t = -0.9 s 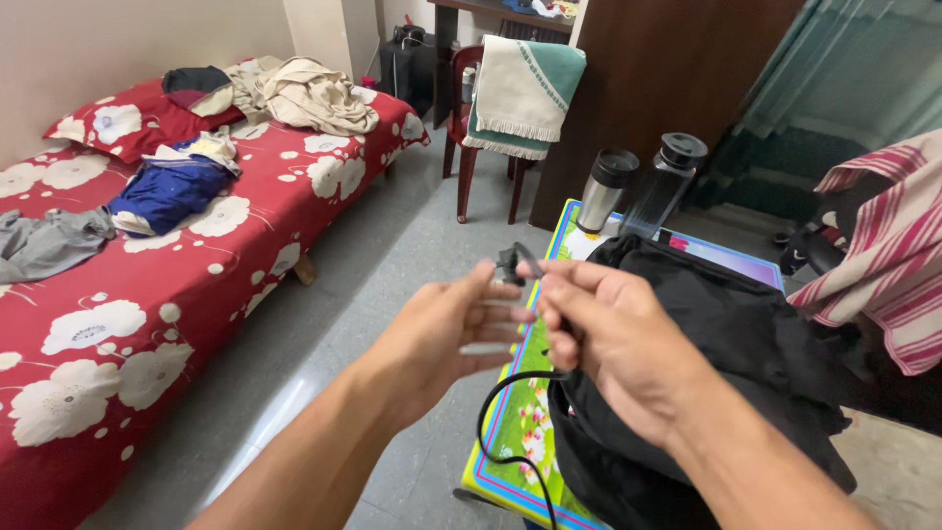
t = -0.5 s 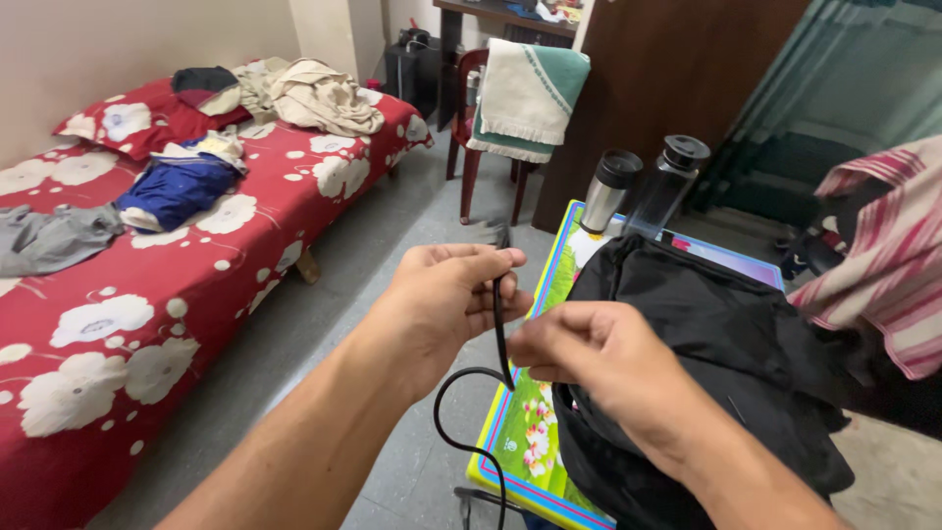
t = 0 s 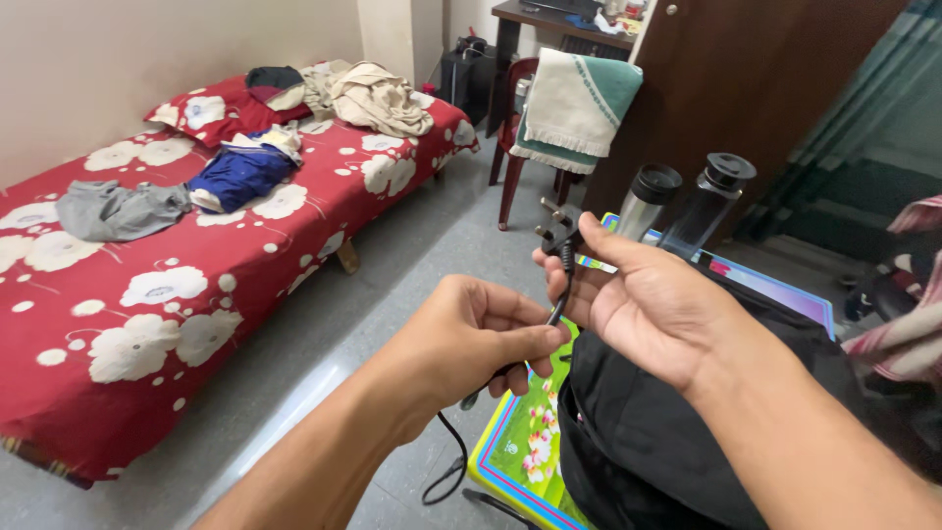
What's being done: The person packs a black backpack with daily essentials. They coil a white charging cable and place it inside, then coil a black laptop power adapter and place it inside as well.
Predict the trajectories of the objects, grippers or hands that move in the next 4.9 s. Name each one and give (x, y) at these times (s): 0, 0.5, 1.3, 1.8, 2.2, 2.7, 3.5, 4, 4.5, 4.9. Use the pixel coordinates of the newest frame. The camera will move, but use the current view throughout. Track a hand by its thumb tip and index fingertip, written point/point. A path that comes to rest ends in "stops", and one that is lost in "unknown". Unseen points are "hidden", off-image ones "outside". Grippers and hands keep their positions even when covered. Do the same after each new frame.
black power cord with plug: (556, 312) (544, 314) (599, 246) (608, 256) (558, 276) (591, 251) (610, 217) (583, 295) (603, 262) (585, 307)
left hand: (560, 338)/(559, 348) (514, 316)/(507, 316) (545, 225)/(549, 265) (587, 346)/(563, 356) (534, 241)/(530, 223) (536, 242)/(556, 273) (535, 305)/(527, 315) (554, 207)/(542, 219) (563, 313)/(572, 348) (559, 329)/(549, 319)
right hand: (591, 218)/(564, 239) (633, 217)/(589, 236) (652, 237)/(568, 247) (654, 199)/(623, 215) (588, 270)/(550, 292) (654, 242)/(572, 249) (659, 198)/(614, 215) (592, 282)/(587, 325) (613, 243)/(596, 262) (580, 283)/(571, 321)

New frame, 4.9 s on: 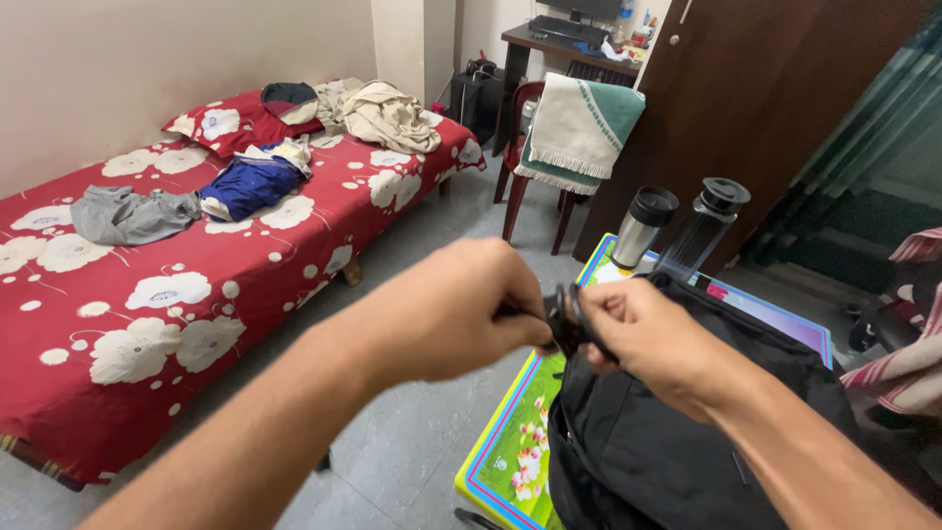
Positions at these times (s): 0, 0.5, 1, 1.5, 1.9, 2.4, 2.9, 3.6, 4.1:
black power cord with plug: (568, 321) (559, 338) (575, 298) (556, 331) (555, 368) (585, 291) (576, 371) (662, 500) (625, 467)
left hand: (540, 340)/(530, 330) (527, 289)/(540, 306) (550, 373)/(564, 401) (527, 363)/(511, 347) (545, 324)/(517, 308) (534, 332)/(559, 358) (564, 324)/(582, 387) (703, 515)/outside (649, 476)/(630, 492)
right hand: (566, 299)/(557, 335) (568, 312)/(539, 345) (581, 295)/(569, 311) (554, 317)/(550, 362) (552, 353)/(547, 388) (599, 292)/(575, 303) (589, 372)/(585, 384) (664, 527)/(636, 520) outside

